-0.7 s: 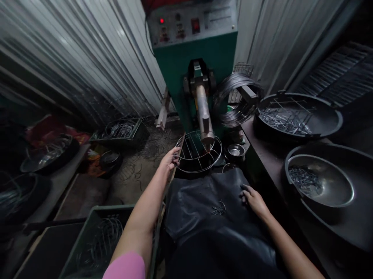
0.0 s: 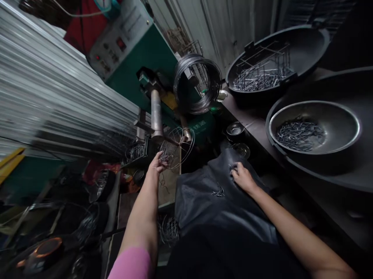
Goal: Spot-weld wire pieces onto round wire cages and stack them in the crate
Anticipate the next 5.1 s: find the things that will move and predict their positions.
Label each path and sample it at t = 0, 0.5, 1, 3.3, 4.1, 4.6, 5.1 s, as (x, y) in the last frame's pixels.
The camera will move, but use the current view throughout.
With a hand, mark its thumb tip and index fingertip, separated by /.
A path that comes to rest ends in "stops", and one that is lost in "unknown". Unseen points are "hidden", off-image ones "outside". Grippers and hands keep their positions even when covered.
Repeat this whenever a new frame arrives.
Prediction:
round wire cage: (177, 147) (179, 148) (168, 147) (177, 144) (168, 150) (169, 147) (168, 146)
left hand: (163, 152)/(166, 156) (162, 152)/(162, 157) (157, 152)/(158, 157) (161, 148)/(163, 153) (161, 154)/(160, 159) stops
right hand: (232, 170)/(231, 166) (231, 168)/(231, 168) (180, 153)/(183, 153) (227, 169)/(227, 164) (179, 156)/(182, 155) stops

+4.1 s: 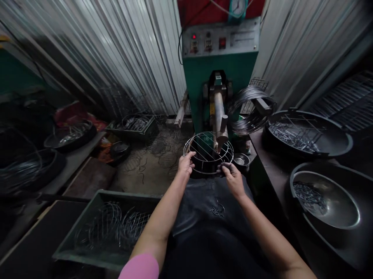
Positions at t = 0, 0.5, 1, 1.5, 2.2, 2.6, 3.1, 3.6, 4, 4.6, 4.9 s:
short curved wire pieces: (222, 164) (220, 162) (221, 161) (221, 160) (221, 156) (221, 156) (221, 156) (223, 156) (239, 185) (219, 162) (221, 158)
right hand: (224, 166)/(222, 166) (218, 165)/(216, 165) (220, 164)/(218, 164) (220, 162)/(218, 162) (220, 159)/(218, 159) (220, 158)/(218, 159) (220, 158)/(218, 159) (225, 157)/(222, 156) (237, 183)/(235, 183) (218, 164)/(215, 163) (220, 161)/(219, 158)

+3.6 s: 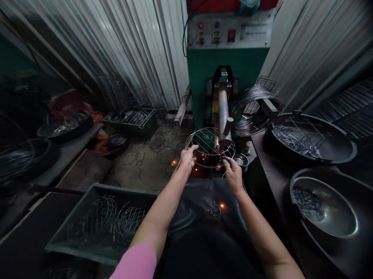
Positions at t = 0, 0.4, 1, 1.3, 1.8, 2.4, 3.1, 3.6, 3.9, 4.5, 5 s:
short curved wire pieces: (224, 158) (238, 188) (219, 164) (221, 160) (221, 164) (221, 162) (221, 157) hidden hidden hidden hidden
left hand: (198, 145)/(191, 149) (198, 145)/(191, 149) (200, 148)/(190, 150) (200, 147)/(191, 151) (201, 148)/(192, 150) (202, 147)/(193, 150) (202, 145)/(194, 149) (177, 166)/(181, 171) (175, 182)/(173, 179) (178, 185)/(175, 180) (178, 188)/(174, 183)
right hand: (226, 159)/(223, 158) (236, 186)/(234, 185) (218, 166)/(215, 165) (221, 163)/(219, 160) (220, 166)/(218, 164) (220, 163)/(218, 162) (220, 158)/(218, 158) (224, 203)/(220, 201) (221, 200)/(217, 198) (230, 216)/(230, 216) (231, 223)/(228, 221)

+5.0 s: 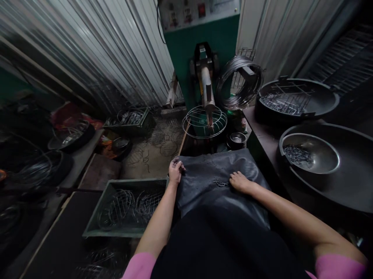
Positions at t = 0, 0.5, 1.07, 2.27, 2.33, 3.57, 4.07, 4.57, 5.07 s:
short curved wire pieces: hidden (232, 174) hidden hidden hidden hidden hidden (226, 139) (238, 149)
left hand: (181, 162)/(178, 159) (193, 162)/(191, 157) (214, 166)/(213, 163) (204, 169)/(203, 165) (203, 169)/(203, 165) (179, 130)/(182, 134) (192, 118)/(189, 122) (190, 124)/(184, 129) (192, 126)/(187, 132)

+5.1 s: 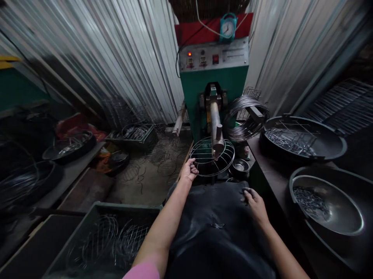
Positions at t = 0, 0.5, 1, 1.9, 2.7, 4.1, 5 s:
short curved wire pieces: (244, 191) (219, 171) (219, 165) (230, 167) hidden (219, 166) hidden
left hand: (195, 158)/(190, 164) (199, 158)/(191, 161) (198, 157)/(191, 160) (199, 157)/(192, 162) (194, 152)/(189, 155) (194, 154)/(188, 156) (195, 154)/(188, 159)
right hand: (243, 192)/(242, 191) (219, 171)/(217, 171) (217, 167)/(216, 167) (230, 168)/(227, 166) (242, 202)/(242, 201) (218, 166)/(217, 167) (241, 192)/(239, 189)

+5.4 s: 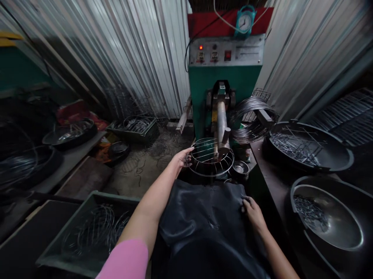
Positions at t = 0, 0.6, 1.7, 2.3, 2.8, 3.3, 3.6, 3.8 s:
short curved wire pieces: hidden (218, 170) (221, 168) (220, 166) (226, 175) (231, 183) (221, 170) (220, 170)
right hand: (242, 199)/(241, 198) (216, 172)/(216, 172) (220, 170)/(218, 170) (219, 166)/(218, 167) (240, 199)/(238, 197) (232, 185)/(230, 184) (219, 170)/(217, 170) (219, 171)/(217, 171)

